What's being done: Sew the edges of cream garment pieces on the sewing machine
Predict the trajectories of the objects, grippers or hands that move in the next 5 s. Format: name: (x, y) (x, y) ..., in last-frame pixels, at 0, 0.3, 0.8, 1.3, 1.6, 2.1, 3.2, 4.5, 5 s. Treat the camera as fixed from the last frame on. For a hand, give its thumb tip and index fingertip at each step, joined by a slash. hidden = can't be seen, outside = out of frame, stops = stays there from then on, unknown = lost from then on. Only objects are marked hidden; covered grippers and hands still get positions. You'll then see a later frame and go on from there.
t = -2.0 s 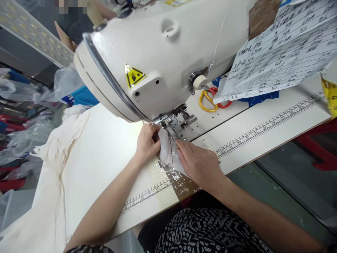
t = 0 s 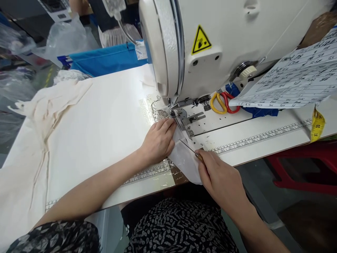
wooden-handled awl: (196, 154) (194, 151) (187, 149) (182, 142) (188, 147) (206, 152) (215, 153) hidden (186, 155)
cream garment piece: (184, 155) (185, 154) (184, 150) (178, 145) (175, 145) (180, 140) (169, 123) (159, 109) (157, 97)
left hand: (172, 136)/(177, 123) (174, 139)/(177, 124) (177, 143)/(179, 128) (172, 135)/(175, 124) (167, 130)/(173, 122) (176, 140)/(179, 128) (180, 145)/(180, 131) (172, 132)/(175, 123) (153, 105)/(158, 102)
right hand: (203, 159)/(196, 154) (200, 156)/(195, 151) (195, 154)/(188, 145) (189, 147)/(182, 142) (188, 151)/(183, 148) (204, 157)/(197, 152) (210, 158)/(205, 149) (179, 145)/(176, 137) (179, 152)/(172, 143)

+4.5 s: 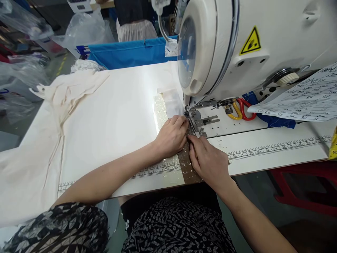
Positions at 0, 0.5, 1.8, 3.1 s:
wooden-handled awl: hidden (202, 156) (209, 138) (167, 110)
cream garment piece: (175, 107) (174, 95) (163, 136) (151, 133)
left hand: (186, 131)/(189, 123) (170, 102)/(174, 100) (155, 136)/(167, 139) (152, 138)/(161, 135)
right hand: (193, 144)/(189, 136) (195, 151)/(188, 142) (195, 146)/(191, 136) (159, 118)/(156, 100)

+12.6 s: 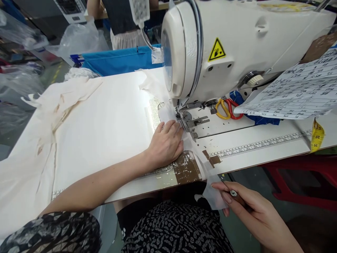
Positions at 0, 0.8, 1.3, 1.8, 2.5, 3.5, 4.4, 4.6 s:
wooden-handled awl: (233, 193) (212, 171) (213, 180) (214, 176) (220, 184) (191, 135) (189, 131) (188, 132)
cream garment piece: (194, 149) (191, 154) (191, 154) (191, 154) (194, 154) (184, 145) stops
left hand: (182, 139)/(183, 129) (178, 132)/(179, 127) (177, 132)/(179, 123) (179, 135)/(181, 125) (179, 136)/(182, 127) (177, 122)/(177, 124) stops
right hand: (224, 195)/(212, 185) (204, 174)/(194, 165) (205, 182)/(197, 174) (207, 177)/(198, 173) (210, 183)/(199, 171) (196, 142)/(192, 135) (194, 138)/(189, 133) (193, 138)/(188, 132)

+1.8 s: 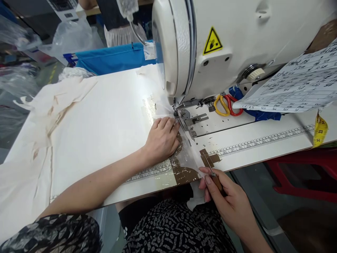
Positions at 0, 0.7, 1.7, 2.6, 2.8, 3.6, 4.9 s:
wooden-handled awl: (214, 176) (219, 184) (189, 133) (187, 130) (186, 130) (185, 128) (220, 178)
cream garment piece: (190, 153) (193, 154) (183, 145) (182, 144) (181, 144) (181, 142) (194, 155)
left hand: (177, 134)/(179, 123) (177, 135)/(180, 125) (175, 121)/(175, 122) (173, 121)/(175, 122) (173, 121)/(175, 121) (175, 119)/(171, 122) (171, 133)/(180, 126)
right hand: (206, 177)/(197, 172) (209, 184)/(198, 171) (195, 140)/(190, 133) (193, 137)/(187, 131) (191, 137)/(186, 131) (189, 137)/(185, 129) (215, 182)/(206, 175)

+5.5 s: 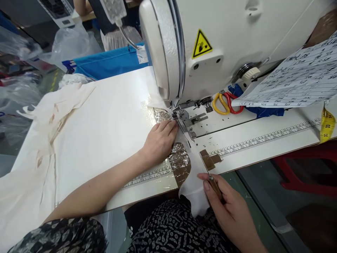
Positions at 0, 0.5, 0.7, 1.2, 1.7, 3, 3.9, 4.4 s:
wooden-handled awl: (211, 179) (207, 162) (204, 158) (198, 148) (193, 140) (194, 142) (185, 135) (184, 132)
cream garment piece: (194, 165) (192, 166) (190, 165) (185, 160) (183, 158) (178, 145) stops
left hand: (169, 134)/(179, 127) (170, 129)/(180, 128) (169, 127)/(179, 126) (170, 127)/(178, 127) (171, 130)/(178, 129) (171, 120)/(172, 124) (174, 119)/(172, 124) (169, 121)/(170, 122)
right hand: (204, 183)/(195, 177) (204, 168)/(197, 165) (201, 163)/(194, 162) (195, 153)/(190, 154) (191, 146)/(186, 146) (193, 148)/(193, 139) (189, 139)/(185, 133) (189, 139)/(184, 133)

